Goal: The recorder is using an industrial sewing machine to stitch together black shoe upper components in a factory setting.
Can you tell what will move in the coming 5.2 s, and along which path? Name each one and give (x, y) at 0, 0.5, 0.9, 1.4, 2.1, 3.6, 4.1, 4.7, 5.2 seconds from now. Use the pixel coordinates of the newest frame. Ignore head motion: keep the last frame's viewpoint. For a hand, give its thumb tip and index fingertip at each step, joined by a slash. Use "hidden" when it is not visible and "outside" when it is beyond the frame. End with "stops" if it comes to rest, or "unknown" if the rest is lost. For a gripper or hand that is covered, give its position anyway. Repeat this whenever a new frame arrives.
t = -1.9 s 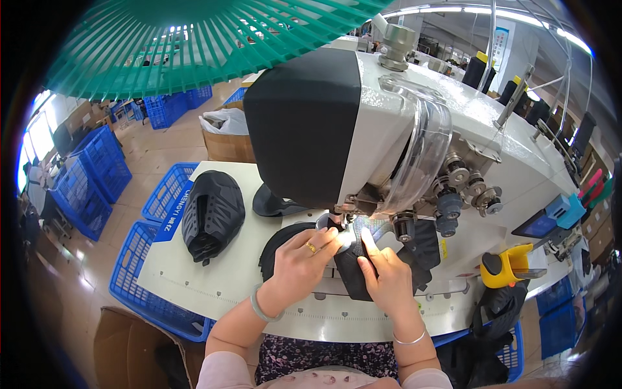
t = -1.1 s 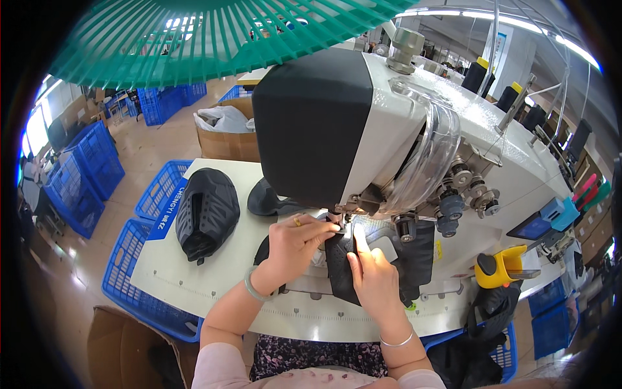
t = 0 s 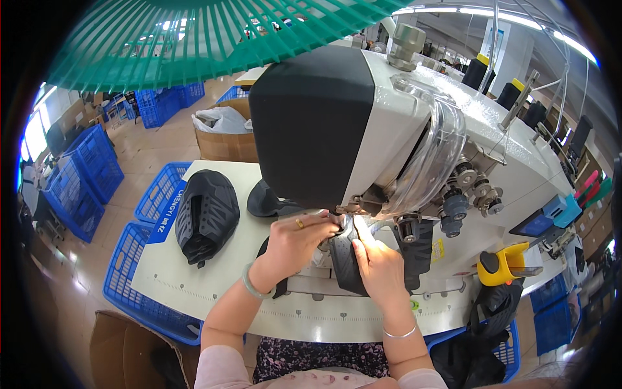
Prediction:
black shoe upper with stitched trim: (377, 253) (376, 252) (371, 249) (363, 244) (361, 231) (344, 223) (283, 214) (326, 317) (321, 317)
left hand: (325, 235)/(334, 227) (328, 239)/(334, 231) (332, 239)/(337, 230) (336, 239)/(339, 230) (336, 237)/(336, 226) (327, 203)/(333, 187) (268, 218)/(254, 211) (333, 274)/(339, 288) (332, 278)/(337, 282)
right hand: (352, 243)/(358, 227) (354, 243)/(356, 225) (366, 231)/(366, 227) (356, 230)/(361, 220) (370, 249)/(358, 236) (370, 238)/(361, 216) (339, 257)/(334, 235) (351, 272)/(335, 285) (342, 266)/(340, 286)

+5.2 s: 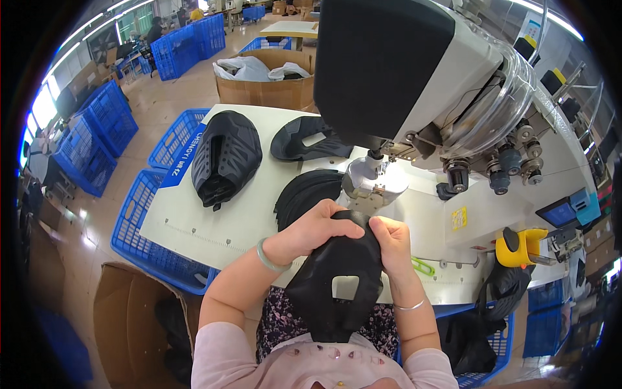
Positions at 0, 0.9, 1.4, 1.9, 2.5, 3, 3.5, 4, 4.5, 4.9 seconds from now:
black shoe upper with stitched trim: (340, 270) (337, 269) (226, 166) (232, 158) (226, 157) stops
black shoe upper: (506, 290) (506, 290) (506, 290) (504, 287) (462, 312) (358, 271) (375, 224) (385, 224) (388, 216) (392, 212)
curved black trim strip: (301, 192) (301, 192) (301, 192) (301, 192) (304, 201) (313, 200) (342, 201) (342, 202) (350, 190) (348, 191)
left hand: (360, 228)/(363, 234) (346, 239)/(342, 238) (211, 129)/(194, 135) (223, 116)/(215, 105) (314, 197)/(313, 166) (328, 203)/(337, 176) (341, 206)/(350, 170) (353, 217)/(368, 197) (358, 206)/(374, 190) (354, 211)/(372, 192)
right hand: (370, 217)/(364, 239) (365, 224)/(364, 240) (404, 264)/(400, 254) (495, 297)/(512, 288) (497, 314)/(493, 307) (381, 263)/(367, 248) (390, 226)/(382, 213) (399, 230)/(388, 213) (408, 227)/(390, 208) (409, 223)/(392, 203)

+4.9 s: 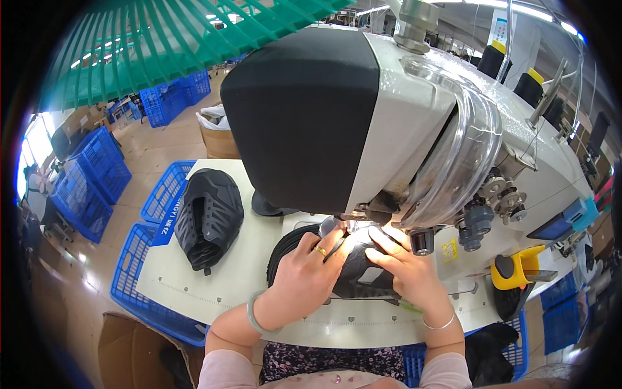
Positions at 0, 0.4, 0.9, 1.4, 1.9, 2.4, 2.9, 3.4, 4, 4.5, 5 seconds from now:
black shoe upper: (367, 266) (367, 270) (368, 270) (372, 264) (374, 266) (377, 271) (378, 267) (377, 271) (379, 267) (381, 265) (382, 259)
curved black trim strip: (315, 257) (315, 262) (314, 260) (316, 258) (313, 257) (318, 258) (321, 256) (319, 266) (330, 268) (339, 271) (351, 271)
left hand: (332, 266)/(348, 247) (328, 261)/(345, 241) (327, 267)/(344, 251) (331, 263)/(347, 244) (317, 259)/(338, 234) (321, 271)/(343, 241) (321, 271)/(342, 239) (302, 260)/(337, 237) (302, 258)/(337, 242) (309, 262)/(339, 244) (319, 265)/(344, 243)
right hand: (392, 269)/(370, 253) (391, 268)/(366, 254) (389, 266)/(366, 253) (394, 257)/(369, 243) (358, 274)/(364, 243) (357, 275)/(364, 244) (361, 270)/(366, 240) (366, 265)/(366, 239) (370, 262)/(376, 248) (375, 256)/(371, 236) (376, 262)/(373, 231)

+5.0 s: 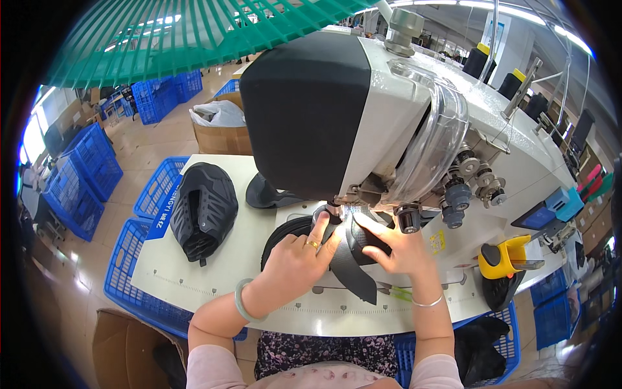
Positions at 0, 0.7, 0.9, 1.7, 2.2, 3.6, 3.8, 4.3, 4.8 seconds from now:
black shoe upper: (373, 241) (363, 242) (362, 240) (365, 231) (363, 236) (369, 233) (369, 233) (364, 232) (363, 233)
curved black trim strip: (343, 258) (346, 222) (351, 240) (354, 252) (347, 218) (357, 238) (355, 247) (351, 245) (335, 215)
left hand: (312, 253)/(336, 231) (327, 231)/(331, 222) (331, 240)/(334, 225) (325, 247)/(339, 230) (325, 236)/(331, 221) (331, 241)/(341, 229) (326, 247)/(339, 234) (325, 248)/(340, 230) (331, 228)/(332, 222)
right hand: (367, 251)/(364, 221) (367, 259)/(355, 244) (359, 271)/(351, 250) (358, 257)/(356, 241) (368, 248)/(354, 236) (368, 258)/(352, 238) (365, 259)/(354, 233) (359, 262)/(355, 235) (355, 254)/(347, 235)

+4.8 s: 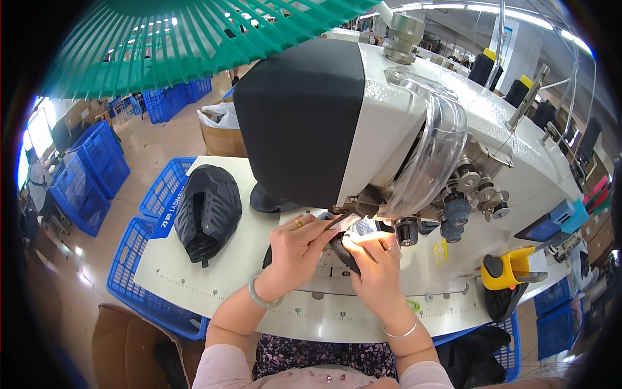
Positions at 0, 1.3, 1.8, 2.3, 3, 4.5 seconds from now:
curved black trim strip: (336, 223) (339, 231) (350, 252) (351, 256) (350, 250) (348, 248)
left hand: (332, 235)/(332, 229) (331, 242)/(335, 230) (329, 258)/(342, 243) (328, 260)/(343, 245) (331, 249)/(341, 237) (325, 254)/(338, 236)

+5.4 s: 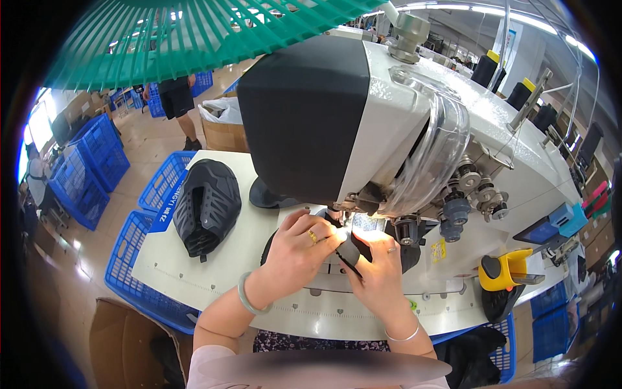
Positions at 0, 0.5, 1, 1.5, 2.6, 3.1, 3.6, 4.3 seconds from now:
curved black trim strip: (346, 248) (346, 245) (343, 245) (341, 245) (344, 241) (341, 237) (339, 236) (340, 230)
right hand: (345, 265)/(346, 249) (346, 262)/(347, 249) (342, 262)/(343, 246) (347, 262)/(347, 247) (341, 268)/(348, 251) (342, 264)/(347, 245) (355, 260)/(357, 232) (351, 255)/(354, 230)

